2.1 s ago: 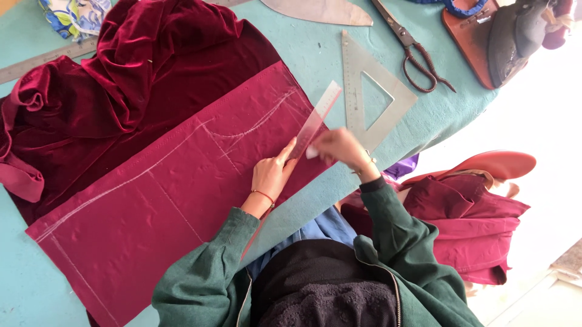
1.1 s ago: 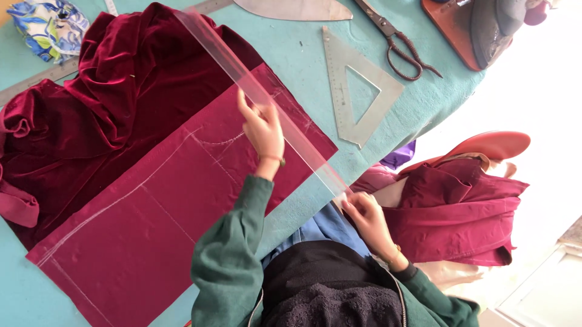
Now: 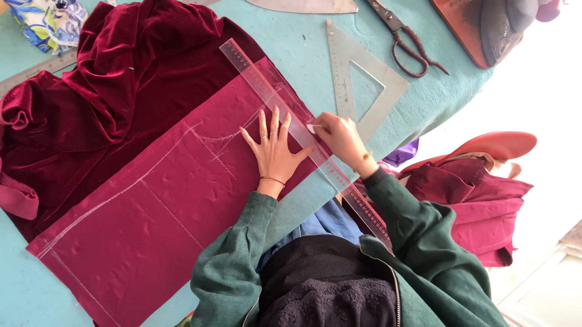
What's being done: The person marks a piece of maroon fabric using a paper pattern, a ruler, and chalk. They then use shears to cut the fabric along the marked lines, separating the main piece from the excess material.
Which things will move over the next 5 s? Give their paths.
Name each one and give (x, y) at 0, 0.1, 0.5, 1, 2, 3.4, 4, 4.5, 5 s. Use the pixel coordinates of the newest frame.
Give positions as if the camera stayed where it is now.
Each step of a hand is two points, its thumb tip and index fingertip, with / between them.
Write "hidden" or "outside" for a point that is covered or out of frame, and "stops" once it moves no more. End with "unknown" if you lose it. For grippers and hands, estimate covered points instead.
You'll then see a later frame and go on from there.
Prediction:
clear ruler with red markings: (309, 145) (308, 145) (312, 146) (320, 128) (339, 57) stops
white tailor's chalk: (311, 128) (306, 125) (355, 173) (359, 159) (316, 141) (309, 124) (310, 122) (310, 113) (311, 125)
left hand: (314, 148)/(288, 113) (312, 148)/(288, 113) (311, 148)/(289, 113) (308, 140)/(282, 115) (320, 170)/(316, 145) (320, 169)/(316, 145) (320, 169)/(316, 145) (320, 169)/(316, 145) (311, 149)/(306, 125)
right hand: (314, 130)/(314, 125) (311, 126)/(310, 123) (358, 172)/(354, 169) (368, 159)/(363, 161) (320, 143)/(320, 141) (312, 127)/(311, 124) (315, 122)/(315, 123) (313, 111)/(314, 111) (314, 125)/(312, 120)

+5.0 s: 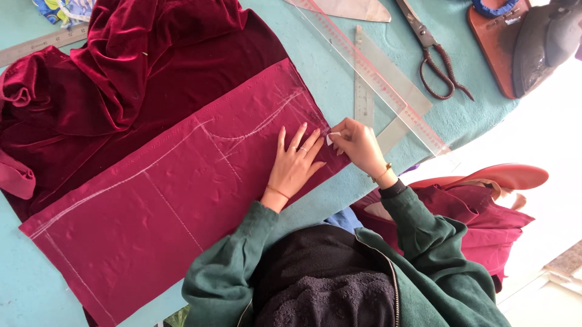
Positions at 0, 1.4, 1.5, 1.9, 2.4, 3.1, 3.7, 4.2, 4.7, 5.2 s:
white tailor's chalk: (329, 139) (438, 113) stops
metal tailor's shears: (426, 39) (428, 41) (429, 40) (452, 58) (395, 222) (369, 206) (368, 206) (359, 201) (345, 198) (333, 198)
chalk-marked maroon velvet fabric: (179, 191) (179, 191) (179, 191) (179, 191) (179, 191) (179, 191) (179, 191) (179, 191) (180, 179) (180, 179)
left hand: (325, 162)/(323, 137) (351, 207)/(356, 193) (341, 196)/(347, 187) (324, 177)/(333, 168) (328, 172)/(335, 167) (330, 172)/(336, 167) (329, 170)/(335, 166) (326, 169)/(332, 166) (321, 167)/(324, 166) (318, 165)/(319, 164)
right hand: (331, 139)/(330, 133) (444, 87)/(455, 65) (441, 85)/(450, 56) (448, 103)/(456, 78) (411, 242)/(390, 222) (373, 226)/(369, 202) (368, 218)/(360, 209) (360, 213)/(353, 219) (345, 211)/(339, 220) (335, 209)/(322, 216)

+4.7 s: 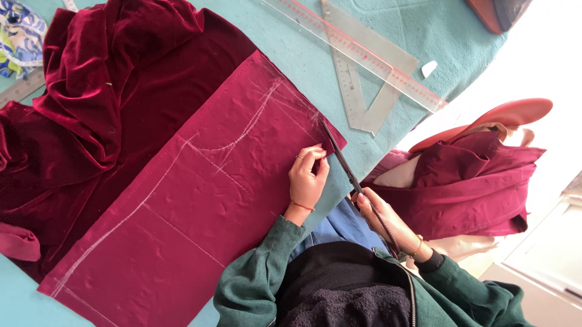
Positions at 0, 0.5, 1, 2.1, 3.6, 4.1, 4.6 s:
metal tailor's shears: (356, 183) (344, 188) (338, 187) (364, 159) (363, 133) (363, 131) (347, 121)
chalk-marked maroon velvet fabric: (184, 205) (184, 206) (184, 206) (185, 213) (192, 221) stops
right hand: (358, 195)/(354, 206) (348, 195)/(336, 206) (341, 190)/(328, 202) (368, 161)/(362, 177) (369, 138)/(364, 146) (371, 137)/(373, 150) (351, 127)/(358, 138)

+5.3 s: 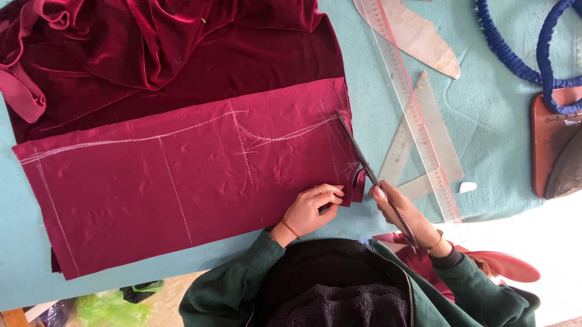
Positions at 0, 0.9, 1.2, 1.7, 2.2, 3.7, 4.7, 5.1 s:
metal tailor's shears: (373, 179) (396, 157) (411, 109) (384, 93) (383, 94) (356, 118) (344, 143) (327, 150)
left hand: (337, 204)/(340, 203) (363, 201)/(360, 186) (370, 180)/(363, 142) (371, 179)/(364, 141) (371, 178)/(364, 140) (371, 178)/(364, 141) (376, 186)/(367, 152) (372, 208)/(368, 171)
right hand: (375, 186)/(376, 202) (411, 178)/(393, 163) (426, 122)/(400, 112) (400, 100)/(374, 100) (401, 100)/(375, 100) (371, 130)/(378, 125) (342, 149)/(368, 149) (324, 159)/(352, 162)

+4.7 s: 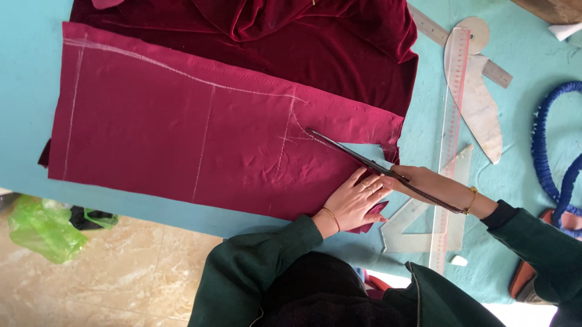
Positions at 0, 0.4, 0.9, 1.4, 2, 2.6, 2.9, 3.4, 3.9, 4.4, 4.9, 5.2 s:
metal tailor's shears: (380, 170) (364, 170) (348, 175) (328, 179) (306, 170) (300, 166) (308, 165) (327, 145) (358, 96) (357, 88) (344, 85) (339, 87)
left hand: (387, 221)/(390, 187) (374, 240)/(384, 205) (337, 243)/(350, 212) (304, 243)/(321, 213) (292, 243)/(308, 216) (290, 244)/(299, 219) (289, 237)/(306, 211) (309, 166)/(305, 125) stops
right hand: (378, 175)/(398, 185) (359, 175)/(380, 191) (341, 179)/(360, 199) (326, 185)/(330, 206) (302, 175)/(298, 199) (296, 167)/(291, 193) (304, 178)/(303, 184) (329, 156)/(340, 174) (364, 106)/(347, 103) (361, 99)/(355, 107) (343, 96)/(338, 103) (340, 96)/(343, 105)

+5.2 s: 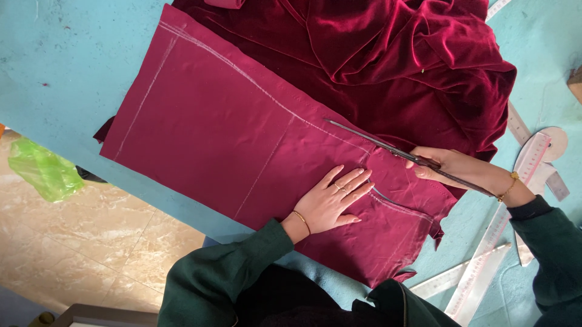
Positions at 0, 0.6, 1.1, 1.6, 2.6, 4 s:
metal tailor's shears: (414, 159) (389, 153) (376, 147) (357, 140) (319, 124) (274, 81)
left hand: (360, 219)/(373, 183) (360, 219)/(373, 184) (358, 219)/(372, 184) (359, 219)/(371, 185) (314, 196)/(320, 159) (309, 192)/(314, 156)
right hand: (413, 168)/(411, 176) (391, 165)/(394, 170) (374, 158)/(377, 163) (358, 151)/(366, 160) (315, 130)/(327, 144) (264, 87)/(281, 102)

